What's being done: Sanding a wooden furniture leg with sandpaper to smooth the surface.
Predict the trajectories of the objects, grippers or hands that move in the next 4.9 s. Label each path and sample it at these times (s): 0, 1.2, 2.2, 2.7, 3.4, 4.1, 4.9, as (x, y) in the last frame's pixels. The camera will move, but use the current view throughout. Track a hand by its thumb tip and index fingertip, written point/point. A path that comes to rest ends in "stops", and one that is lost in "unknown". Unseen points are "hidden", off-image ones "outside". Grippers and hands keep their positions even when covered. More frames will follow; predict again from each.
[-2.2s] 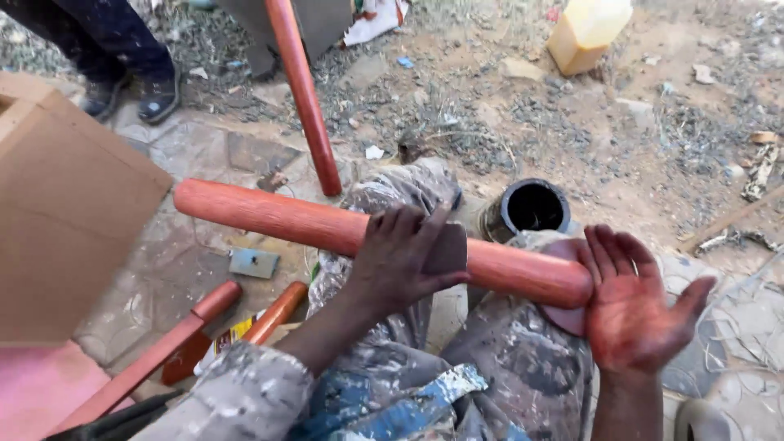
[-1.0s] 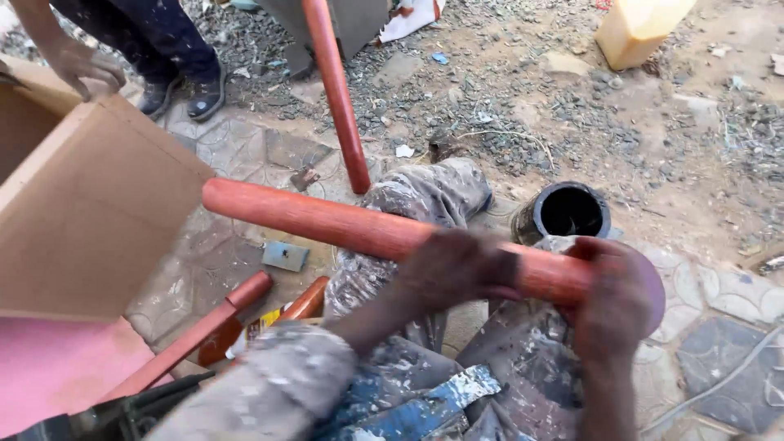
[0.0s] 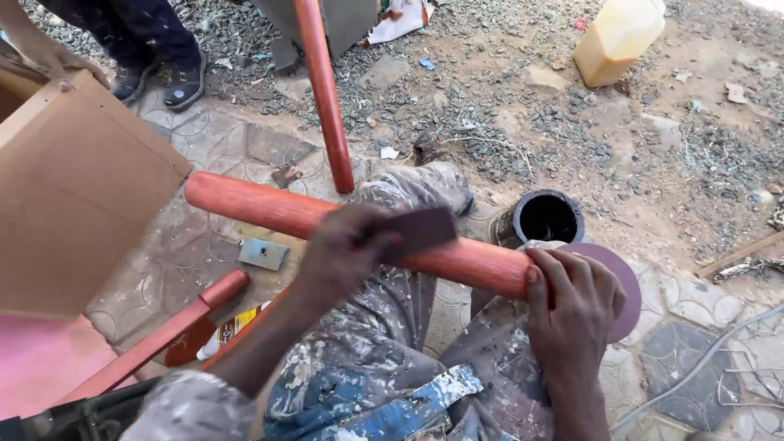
red-stained wooden leg with round base: (404, 246) (448, 234) (458, 243) (460, 251) (522, 287) (514, 294) (506, 285)
piece of dark sandpaper: (414, 233) (388, 204) (415, 225) (289, 182) (394, 227) (434, 247) (329, 174)
left hand: (395, 241)/(396, 225) (424, 235)/(411, 186) (423, 258)/(439, 221) (294, 200)/(283, 151) (419, 253)/(406, 181) (463, 285)/(463, 239) (334, 223)/(346, 170)
right hand: (530, 270)/(535, 248) (523, 290)/(533, 278) (535, 303)/(538, 272) (533, 321)/(545, 269) (518, 315)/(538, 273) (464, 289)/(481, 249) (445, 289)/(455, 219)

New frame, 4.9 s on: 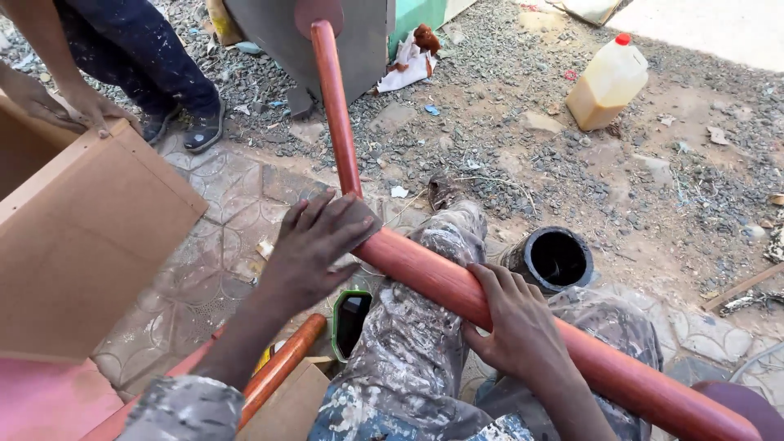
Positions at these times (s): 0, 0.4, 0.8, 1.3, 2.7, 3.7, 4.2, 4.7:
red-stained wooden leg with round base: (527, 325) (524, 325) (526, 324) (530, 328) (556, 351) (547, 356) (529, 352) (534, 357)
piece of dark sandpaper: (355, 223) (363, 215) (359, 220) (374, 241) (379, 242) (372, 257) (358, 248) (342, 259)
left hand: (359, 268)/(371, 219) (359, 259)/(371, 209) (361, 266)/(373, 218) (395, 291)/(399, 242) (371, 270)/(398, 226) (379, 283)/(400, 240) (332, 266)/(372, 225) (362, 261)/(335, 240)
right hand: (467, 329)/(473, 262) (403, 319)/(411, 250) (391, 281)/(401, 226) (400, 268)/(404, 235) (445, 318)/(474, 267) (429, 311)/(449, 266) (418, 302)/(445, 263) (453, 345)/(452, 272)

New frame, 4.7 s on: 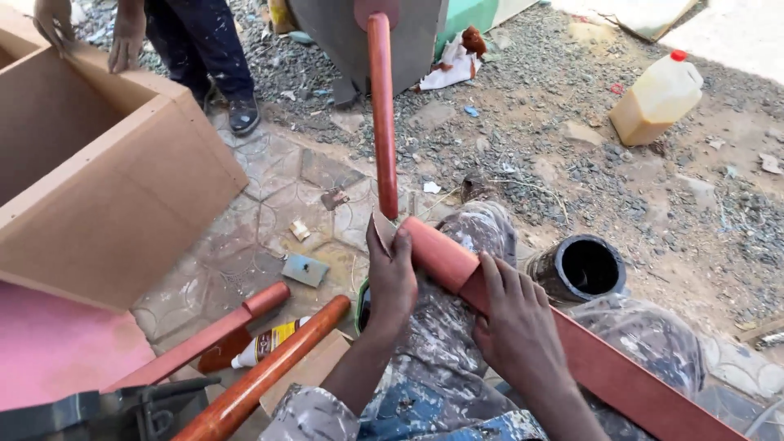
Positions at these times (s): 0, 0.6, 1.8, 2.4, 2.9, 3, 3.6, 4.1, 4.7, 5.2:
red-stained wooden leg with round base: (564, 341) (591, 326) (572, 346) (570, 348) (563, 359) (554, 358) (531, 355) (562, 315) (556, 307) (560, 317)
piece of dark sandpaper: (383, 232) (424, 196) (459, 257) (503, 294) (418, 258) (457, 283) (340, 204) (397, 180) (454, 218) (471, 220)
left hand: (403, 235)/(377, 214) (425, 209)/(438, 169) (478, 296)/(493, 250) (510, 352)/(533, 304) (413, 272)/(432, 226) (462, 310)/(488, 278) (340, 213)/(348, 185) (406, 194)/(396, 163) (461, 252)/(473, 224) (486, 235)/(499, 213)
right hand: (481, 324)/(489, 253) (566, 328)/(568, 281) (530, 322)/(543, 291) (527, 331)/(547, 295) (507, 346)/(534, 313) (502, 339)/(517, 311) (494, 344)/(497, 296) (527, 315)/(554, 264) (493, 230)/(493, 239) (491, 234)/(491, 238)

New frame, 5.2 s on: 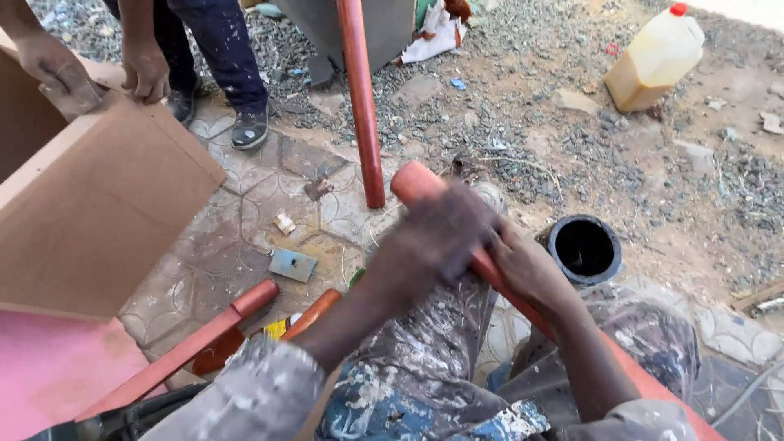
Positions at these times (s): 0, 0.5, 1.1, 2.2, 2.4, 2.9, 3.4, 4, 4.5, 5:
red-stained wooden leg with round base: (557, 318) (556, 314) (522, 315) (546, 324) (547, 324) (544, 330) (536, 322) (541, 327) (536, 332) (543, 335)
piece of dark sandpaper: (459, 220) (361, 162) (363, 212) (413, 208) (413, 225) (411, 218) (422, 229) (414, 242) (392, 252) (392, 217)
left hand: (476, 236)/(489, 212) (349, 179)/(361, 141) (375, 215)/(371, 201) (444, 209)/(419, 206) (434, 211)/(388, 179) (438, 217)/(417, 189) (447, 239)/(431, 210) (447, 256)/(431, 218) (420, 236)/(390, 216) (428, 211)/(384, 179)
right hand: (484, 232)/(485, 233) (485, 231)/(495, 237) (411, 257)/(432, 201) (459, 259)/(475, 211) (457, 255)/(478, 210) (451, 263)/(475, 208) (464, 272)/(474, 212) (460, 271)/(478, 210) (434, 240)/(459, 225) (463, 227)/(458, 221)

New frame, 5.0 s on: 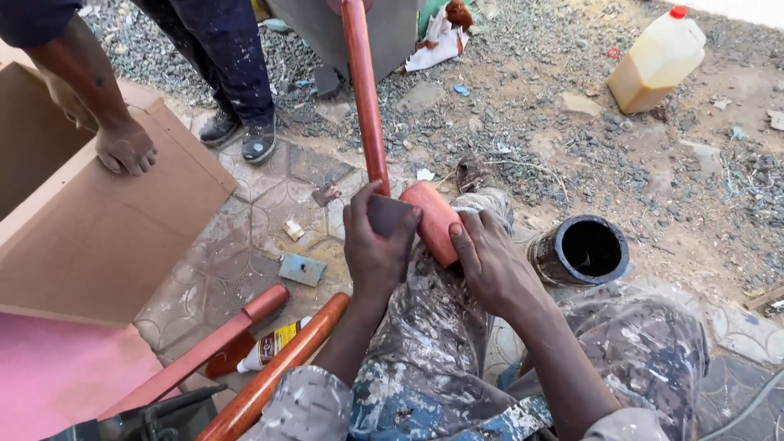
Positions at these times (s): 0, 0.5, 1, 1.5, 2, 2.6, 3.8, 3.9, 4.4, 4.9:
red-stained wooden leg with round base: (539, 328) (534, 321) (526, 326) (515, 333) (495, 328) (464, 318) (464, 308) (465, 308) (469, 329) (491, 333)
piece of dark sandpaper: (390, 218) (406, 229) (370, 230) (374, 218) (337, 228) (348, 248) (362, 189) (373, 201) (371, 221) (382, 203)
left hand: (424, 211)/(380, 182) (441, 227)/(380, 191) (391, 213)/(363, 193) (394, 202)/(379, 192) (335, 192)/(332, 189) (342, 220)/(341, 214) (387, 181)/(370, 155) (404, 213)/(402, 186) (420, 253)/(428, 218) (404, 216)/(394, 187)
right hand: (457, 225)/(454, 220) (462, 220)/(449, 225) (426, 264)/(450, 222) (419, 279)/(447, 223) (404, 277)/(432, 222) (352, 213)/(375, 202) (434, 150)/(372, 185) (451, 156)/(395, 180) (496, 183)/(414, 192) (446, 354)/(478, 296)

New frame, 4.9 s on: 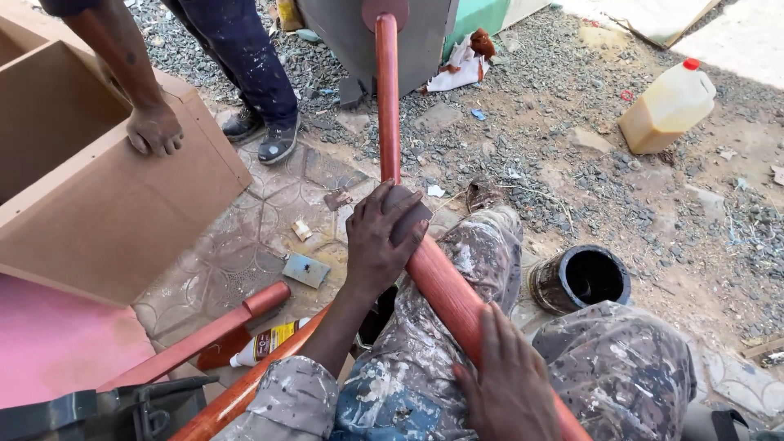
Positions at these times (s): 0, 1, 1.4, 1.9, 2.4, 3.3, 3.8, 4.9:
red-stained wooden leg with round base: (500, 349) (542, 297) (517, 297) (547, 310) (543, 314) (529, 289) (530, 292) (542, 300)
piece of dark sandpaper: (405, 213) (545, 288) (638, 363) (554, 321) (691, 423) (692, 376) (690, 386) (702, 387)
left hand: (425, 228)/(418, 200) (563, 335)/(576, 277) (675, 422)/(682, 356) (561, 355)/(581, 303) outside/(739, 407) (691, 421)/(742, 383) (692, 429)/(726, 383) (708, 437)/(744, 398)
right hand: (454, 365)/(489, 312) (561, 342)/(582, 285) (654, 422)/(697, 380) outside outside outside/(774, 375) outside/(779, 378) outside/(770, 385)

